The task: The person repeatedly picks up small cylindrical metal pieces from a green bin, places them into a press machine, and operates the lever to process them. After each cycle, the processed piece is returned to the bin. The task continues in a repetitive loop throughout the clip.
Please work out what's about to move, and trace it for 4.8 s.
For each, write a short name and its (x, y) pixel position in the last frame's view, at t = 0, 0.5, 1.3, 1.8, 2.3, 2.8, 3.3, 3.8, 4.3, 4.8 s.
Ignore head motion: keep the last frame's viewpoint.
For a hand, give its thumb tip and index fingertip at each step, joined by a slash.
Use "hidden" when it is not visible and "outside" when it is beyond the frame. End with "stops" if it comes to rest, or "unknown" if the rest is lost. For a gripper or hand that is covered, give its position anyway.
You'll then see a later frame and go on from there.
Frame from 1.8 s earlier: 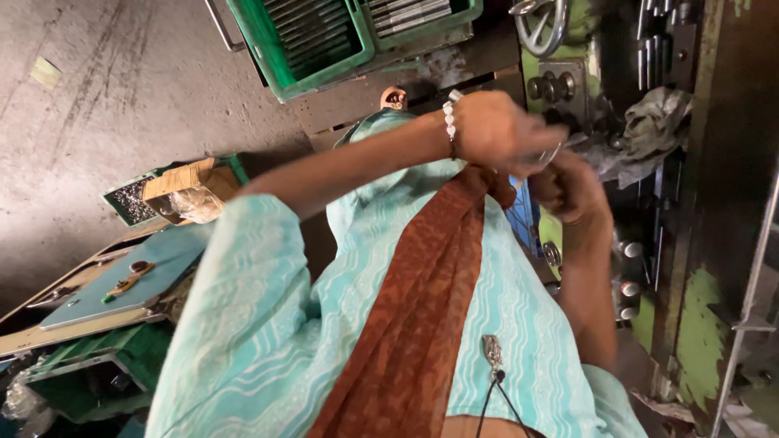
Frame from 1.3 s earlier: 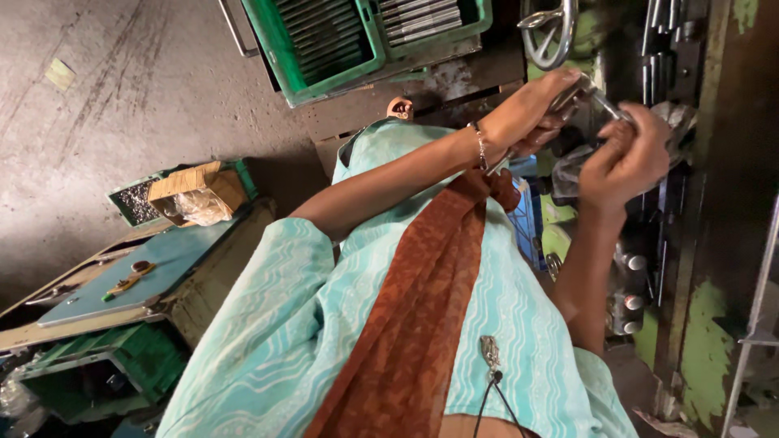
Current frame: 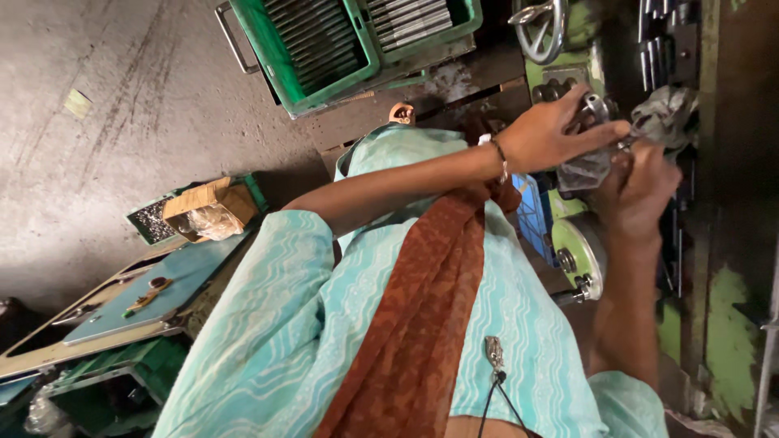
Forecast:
steel rod: (587, 112) (621, 101) (625, 86) (706, 102) (691, 105) (639, 142) (624, 6) outside outside outside
metal drive dog clamp: (594, 107) (640, 89) (640, 81) (727, 96) (714, 99) (722, 115) outside outside outside outside
small metal socket key: (626, 144) (700, 148) (710, 154) (717, 158) (710, 160) (724, 169) hidden hidden hidden hidden
steel lever with black knob: hidden hidden hidden outside outside outside outside outside outside (777, 212)
left hand: (613, 135)/(582, 91) (669, 132)/(620, 136) (670, 104)/(635, 115) (744, 131)/(666, 131) (729, 121)/(665, 133) (730, 132)/(668, 138) outside outside outside outside
right hand: (624, 150)/(624, 154) (708, 153)/(703, 155) (691, 134)/(665, 157) (725, 161)/(704, 168) (730, 156)/(699, 163) (742, 187)/(698, 191) (741, 244)/(764, 250) (722, 240)/(746, 235) (728, 248)/(743, 238) (700, 234)/(708, 247)

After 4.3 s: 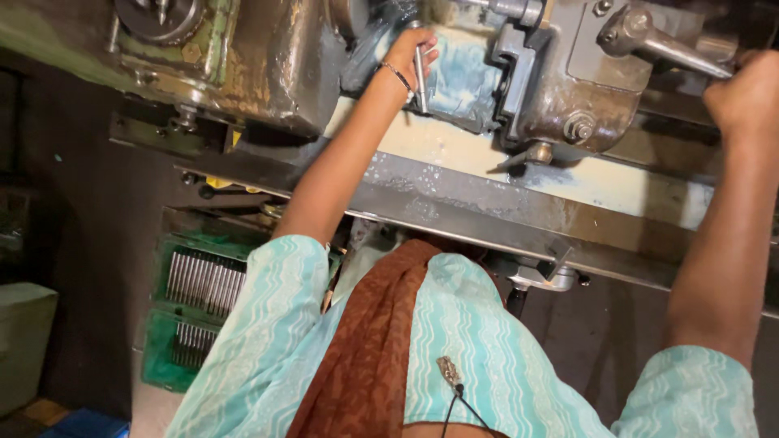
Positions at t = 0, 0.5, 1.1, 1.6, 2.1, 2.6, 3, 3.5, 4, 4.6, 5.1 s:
steel rod: (420, 73) (452, 25) (456, 16) hidden hidden hidden hidden hidden hidden hidden hidden
steel rod: hidden hidden (485, 1) outside (394, 94) (291, 203) (198, 300) (129, 368) (150, 362) (158, 365) hidden
metal drive dog clamp: (415, 24) (412, 13) outside hidden hidden hidden hidden hidden hidden hidden hidden
metal drive dog clamp: hidden hidden hidden hidden hidden hidden (291, 233) (343, 224) (354, 254) (340, 204) hidden
small metal socket key: hidden hidden hidden hidden hidden hidden hidden (379, 218) (366, 214) (351, 209) (506, 233)
steel lever with black knob: (682, 54) (657, 64) (688, 65) (701, 62) (703, 70) (614, 22) hidden hidden hidden hidden hidden
left hand: (427, 31)/(428, 33) outside outside outside unknown
right hand: (722, 90)/(722, 70) (696, 100)/(718, 100) (719, 103)/(734, 103) (724, 104)/(738, 103) (734, 104)/(765, 88) (557, 236)/(562, 227) (528, 230)/(523, 223) (385, 207)/(379, 214) (381, 229)/(379, 239) (352, 210)/(352, 205) (493, 227)/(498, 227)

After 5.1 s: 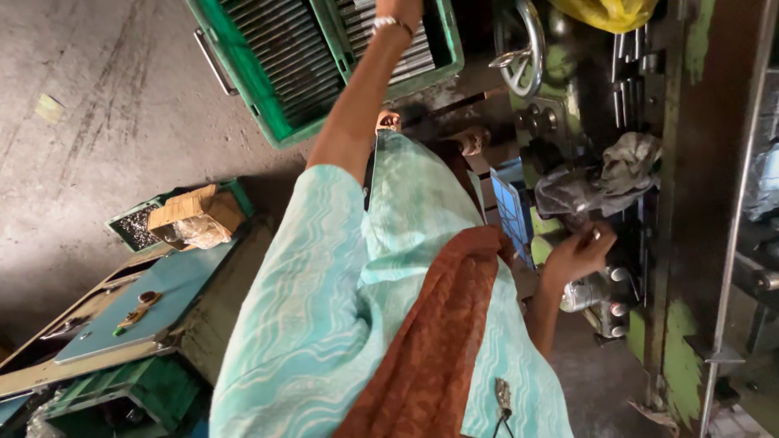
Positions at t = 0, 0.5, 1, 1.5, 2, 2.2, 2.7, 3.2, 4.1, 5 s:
steel rod: hidden hidden hidden hidden (548, 132) (521, 161) (557, 160) (600, 170) (577, 179) (604, 155)
metal drive dog clamp: hidden hidden hidden hidden (581, 118) (587, 134) (587, 150) (608, 169) (632, 150) (626, 140)
small metal socket key: (594, 234) (569, 235) (566, 244) (538, 214) (598, 144) (608, 171) (599, 182) (603, 184) (649, 178) (666, 194)
right hand: (591, 220)/(592, 222) (571, 237)/(573, 236) (563, 245)/(563, 239) (546, 222)/(547, 218) (606, 151)/(610, 147) (608, 166)/(616, 160) (600, 181)/(606, 178) (609, 195)/(604, 190) (659, 188)/(666, 181) (671, 186)/(673, 192)

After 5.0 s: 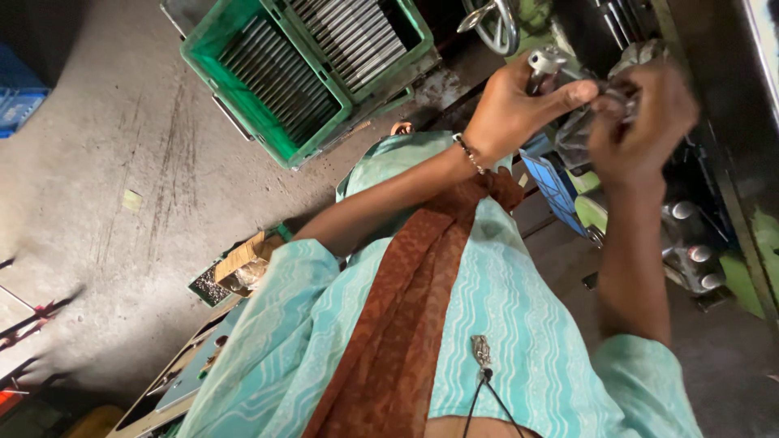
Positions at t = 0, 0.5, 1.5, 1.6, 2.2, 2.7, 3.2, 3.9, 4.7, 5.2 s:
steel rod: (533, 83) (531, 59) (483, 69) (485, 53) (487, 58) (541, 83) (583, 104) (663, 48) outside outside
metal drive dog clamp: (548, 60) (548, 36) (543, 18) outside (542, 5) (618, 28) (681, 62) (713, 31) outside hidden
small metal socket key: (615, 100) (607, 84) (626, 375) (629, 420) (674, 290) (704, 203) (692, 128) (731, 112) hidden hidden
left hand: (589, 92)/(561, 78) (576, 69)/(559, 67) (564, 30)/(527, 53) (558, 3)/(512, 32) (555, 18)/(506, 43) (630, 44)/(574, 68) (700, 85)/(635, 97) (746, 71)/(673, 91) outside outside
right hand: (615, 89)/(624, 95) (605, 77)/(600, 95) (724, 234)/(668, 227) (684, 396)/(620, 378) outside/(558, 433) (777, 195)/(736, 189) (694, 149)/(716, 134) (746, 109)/(736, 116) outside (765, 184)/outside

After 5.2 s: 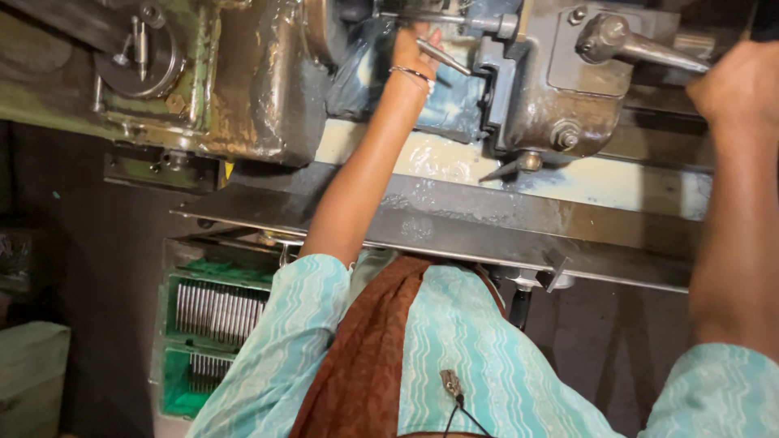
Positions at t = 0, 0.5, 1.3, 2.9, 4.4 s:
steel rod: (426, 17) (442, 68) (444, 56) (341, 139) outside
steel rod: (441, 56) (437, 83) (426, 64) (380, 69) hidden
metal drive dog clamp: (379, 10) hidden hidden (310, 99) (286, 379)
metal drive dog clamp: hidden hidden (381, 62) (338, 70) hidden
steel lever with black knob: (663, 55) (664, 62) (676, 74) (607, 83) (607, 83)
left hand: (413, 17)/(422, 16) (415, 24)/(422, 30) (411, 37)/(400, 35) (342, 85)/(332, 83) (305, 357)/(291, 369)
right hand: (697, 84)/(738, 75) (699, 99)/(722, 99) (719, 97)/(729, 90) (508, 277)/(509, 256) (333, 329)/(336, 343)

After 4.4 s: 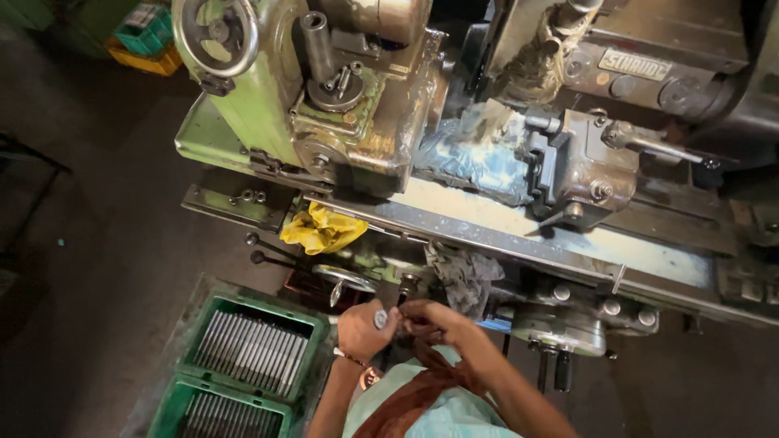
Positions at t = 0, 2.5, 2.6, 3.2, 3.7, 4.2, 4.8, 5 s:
steel rod: hidden hidden hidden hidden (402, 303) (489, 281) (521, 317) (510, 327)
metal drive dog clamp: (381, 319) hidden hidden hidden (400, 297) (494, 261) (527, 315) (517, 327)
small metal socket key: hidden (544, 291) (547, 291) (544, 295) (496, 273) (522, 266) hidden hidden
right hand: (404, 309)/(405, 322) (548, 290)/(550, 285) (550, 289)/(552, 285) (550, 292)/(550, 288) (488, 276)/(490, 272) (520, 265)/(520, 260) (526, 311)/(521, 325) (511, 315)/(516, 328)

